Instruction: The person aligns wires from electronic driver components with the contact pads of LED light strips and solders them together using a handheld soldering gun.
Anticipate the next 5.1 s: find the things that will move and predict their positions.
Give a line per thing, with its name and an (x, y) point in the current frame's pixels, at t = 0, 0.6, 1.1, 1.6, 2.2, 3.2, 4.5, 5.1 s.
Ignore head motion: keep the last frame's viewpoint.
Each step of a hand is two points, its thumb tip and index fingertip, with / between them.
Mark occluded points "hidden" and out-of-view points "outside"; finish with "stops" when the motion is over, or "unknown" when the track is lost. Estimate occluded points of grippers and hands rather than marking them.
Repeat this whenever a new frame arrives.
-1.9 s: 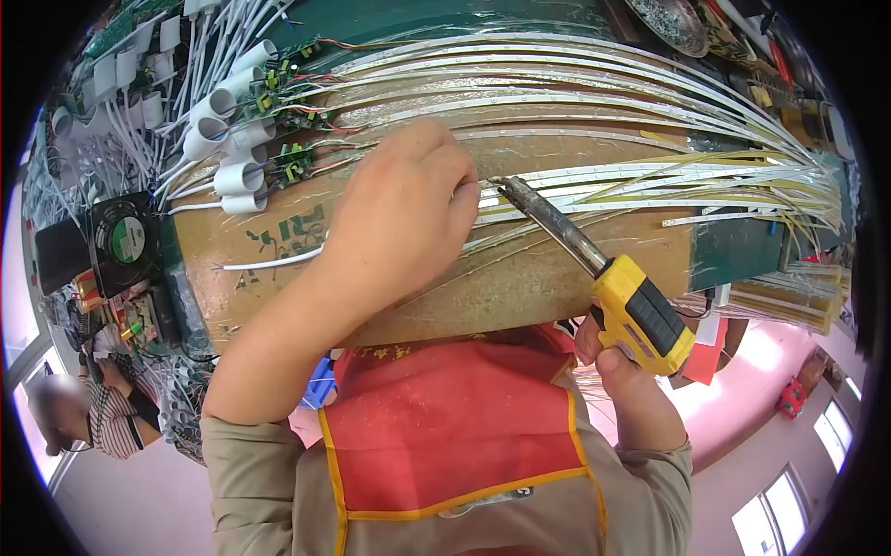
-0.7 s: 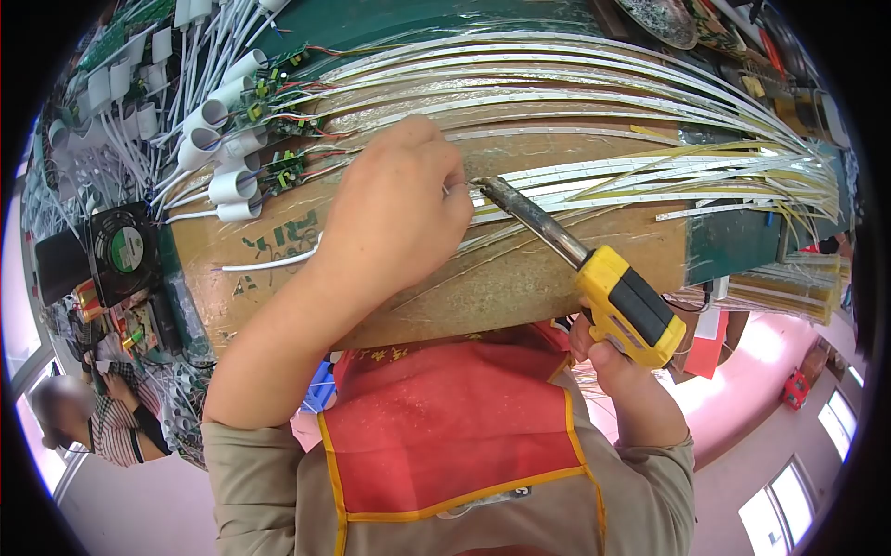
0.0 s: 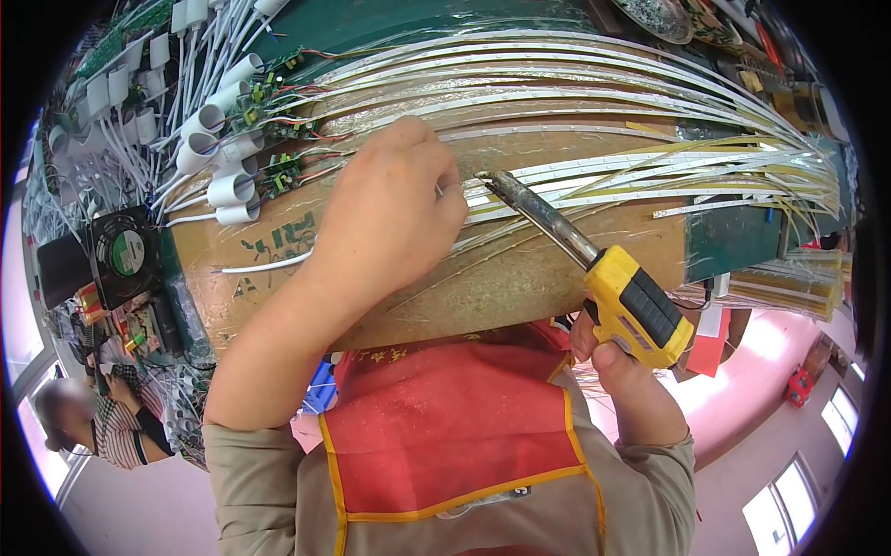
yellow soldering gun: (613, 281) (613, 279) (615, 278) (616, 278) (615, 277) (612, 277) (648, 274) (659, 255)
right hand: (592, 356)/(582, 300) (591, 348)/(589, 340) (590, 347)/(591, 340) (594, 348)/(593, 343) (592, 346)/(593, 339) (589, 347)/(587, 334) (617, 354)/(607, 273) (620, 339)/(618, 241)

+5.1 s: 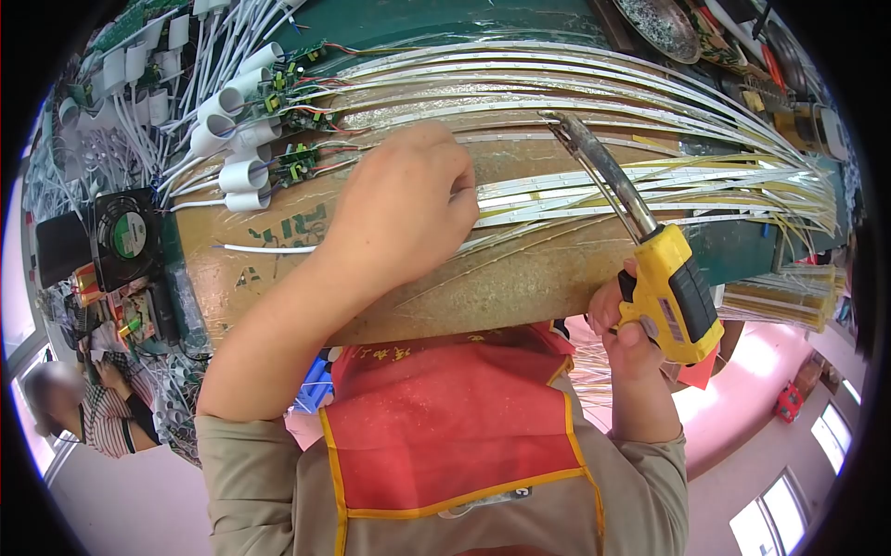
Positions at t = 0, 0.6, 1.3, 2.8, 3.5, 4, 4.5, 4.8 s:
yellow soldering gun: (661, 261) (659, 260) (669, 259) (675, 263) (682, 260) stops
LED driver with white cap and cable: (381, 229) (380, 232) (356, 247) (293, 78) stops
LED driver with white cap and cable: hidden hidden hidden outside (321, 246) (305, 287) stops
long white LED strip: (631, 168) (631, 168) (596, 173) (566, 51) stops
long white LED strip: hidden hidden hidden (553, 140) (553, 140) (553, 140) (579, 146) (573, 151)
left hand: (459, 188)/(452, 184) (459, 189)/(452, 185) (319, 265)/(318, 236) outside (207, 229)/(195, 220) (353, 231)/(351, 209) (381, 191)/(385, 193) (383, 184)/(380, 176)

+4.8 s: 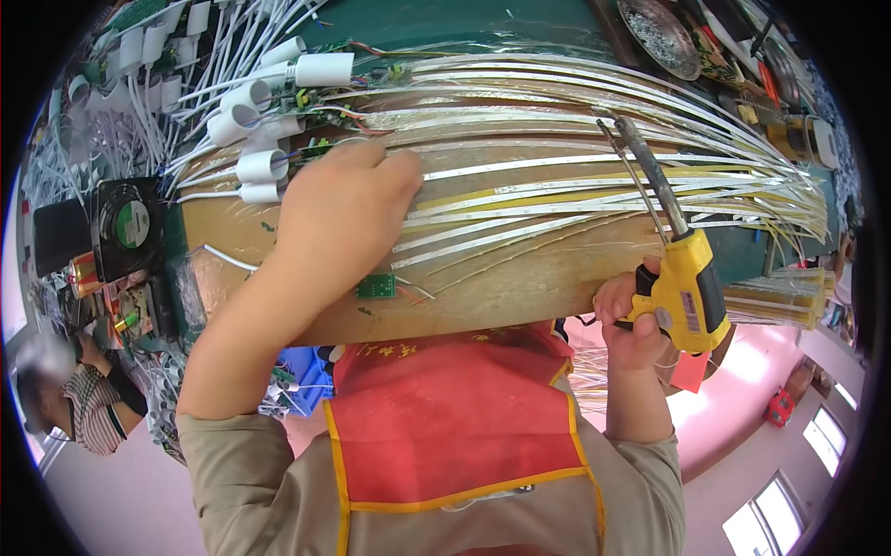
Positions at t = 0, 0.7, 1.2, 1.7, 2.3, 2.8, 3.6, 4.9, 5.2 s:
yellow soldering gun: (686, 261) (689, 260) (687, 258) (687, 258) (547, 281) (532, 277) (523, 269) (528, 264) (531, 265)
LED driver with white cap and cable: (323, 281) (331, 275) (326, 273) (299, 265) (285, 251) (288, 251) (289, 251) hidden (291, 249)
long white LED strip: (585, 158) (540, 163) stops
left hand: (406, 181)/(404, 173) (389, 301)/(410, 280) (385, 285)/(388, 270) (348, 237)/(352, 223) (340, 211)/(350, 194) (350, 216)/(361, 200) (349, 219)/(358, 201) unknown
right hand: (645, 325)/(641, 245) (651, 322)/(645, 245) (648, 323)/(643, 244) (649, 321)/(642, 246) (520, 365)/(520, 332) (509, 361)/(516, 332) (504, 348)/(513, 329) (515, 348)/(518, 336) (514, 347)/(517, 334)

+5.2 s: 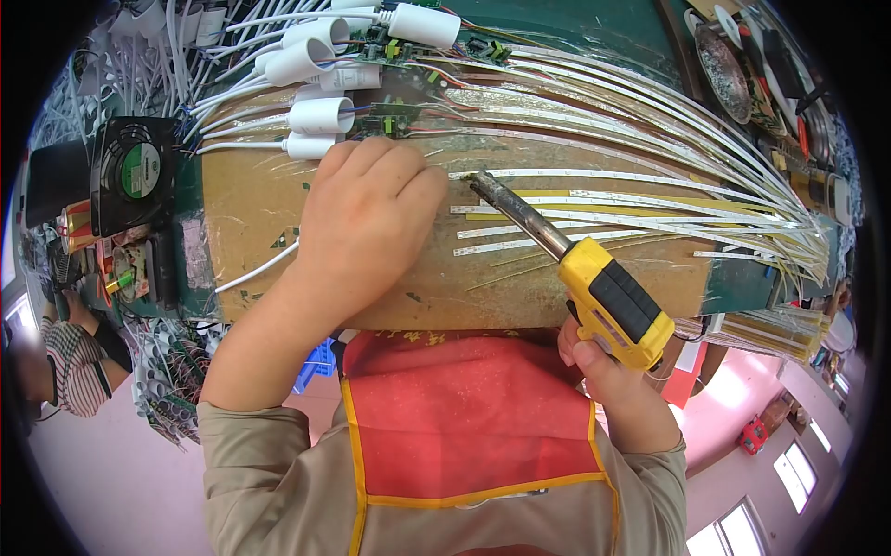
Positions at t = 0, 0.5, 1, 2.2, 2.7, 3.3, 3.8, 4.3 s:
left hand: (418, 194)/(435, 180) (421, 188)/(433, 176) (423, 182)/(430, 173) (428, 176)/(425, 169) stops
right hand: (564, 349)/(568, 337) (565, 345)/(565, 334) (564, 345)/(566, 331) (561, 347)/(567, 286) (560, 347)/(566, 288) (562, 345)/(566, 314) (553, 347)/(560, 291) (556, 347)/(562, 289)

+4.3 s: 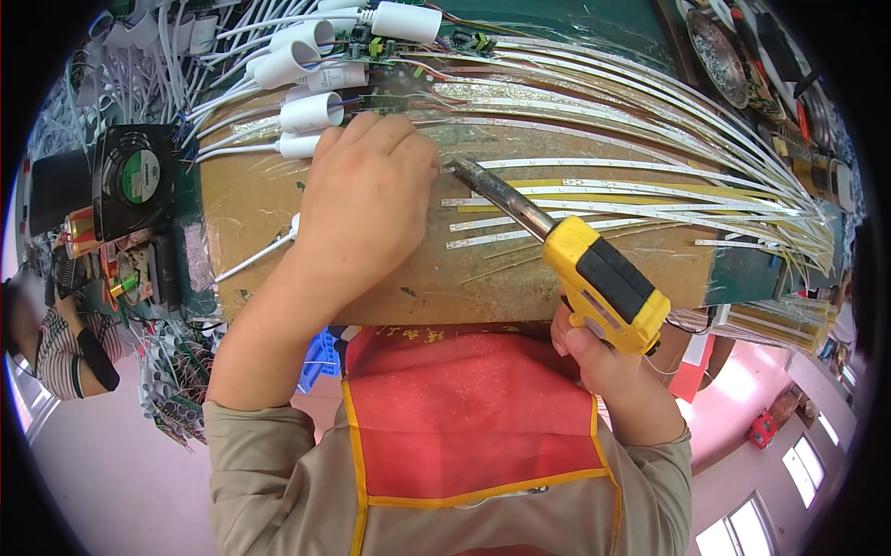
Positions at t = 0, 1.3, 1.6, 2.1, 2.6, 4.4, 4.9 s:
yellow soldering gun: (575, 252) (597, 257) (596, 256) (595, 254) (595, 254) (604, 262) (644, 268)
left hand: (423, 167)/(424, 164) (424, 173)/(424, 165) (396, 188)/(403, 155) (423, 175)/(423, 146) (427, 171)/(422, 162) (428, 174)/(429, 168) (429, 173)/(430, 168)
right hand: (555, 340)/(561, 281) (574, 335)/(581, 275) (575, 334)/(580, 276) (574, 335)/(578, 275) (574, 334)/(578, 277) (575, 346)/(572, 275) (601, 342)/(604, 295)

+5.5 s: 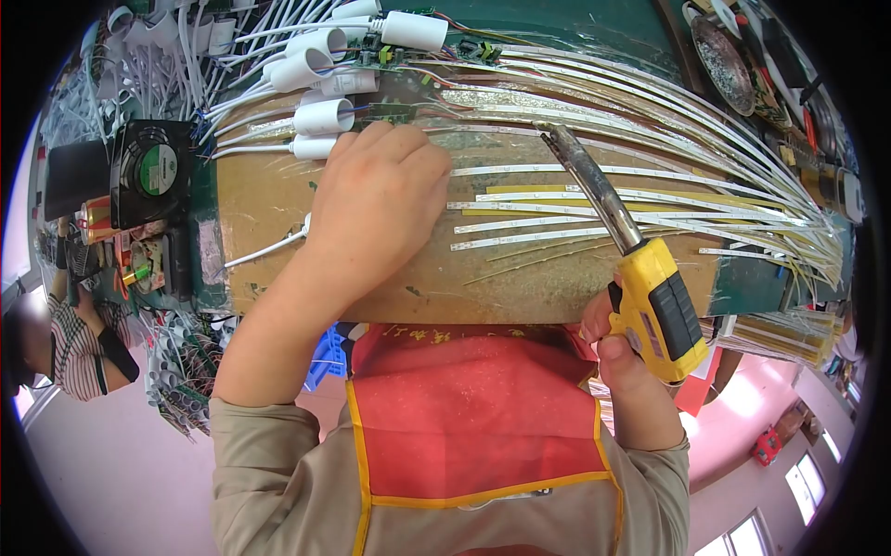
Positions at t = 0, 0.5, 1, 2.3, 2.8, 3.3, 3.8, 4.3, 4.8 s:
yellow soldering gun: (647, 272) (649, 274) (651, 271) (675, 255) (676, 252) (673, 256) (670, 254) stops
LED driver with white cap and cable: (333, 217) (334, 217) (308, 180) (326, 153) stops
LED driver with white cap and cable: hidden hidden hidden (140, 5) (334, 201) (338, 205) (336, 210) (337, 212) (340, 218)
long white LED strip: (620, 171) (620, 171) (626, 164) (625, 145) stops
left hand: (434, 176)/(435, 171) (419, 200)/(429, 165) (350, 172)/(367, 148) unknown
right hand: (600, 340)/(600, 324) (601, 349)/(608, 286) (606, 343)/(610, 300) (639, 329)/(630, 248) (631, 329)/(630, 248) (629, 329)/(629, 249) stops

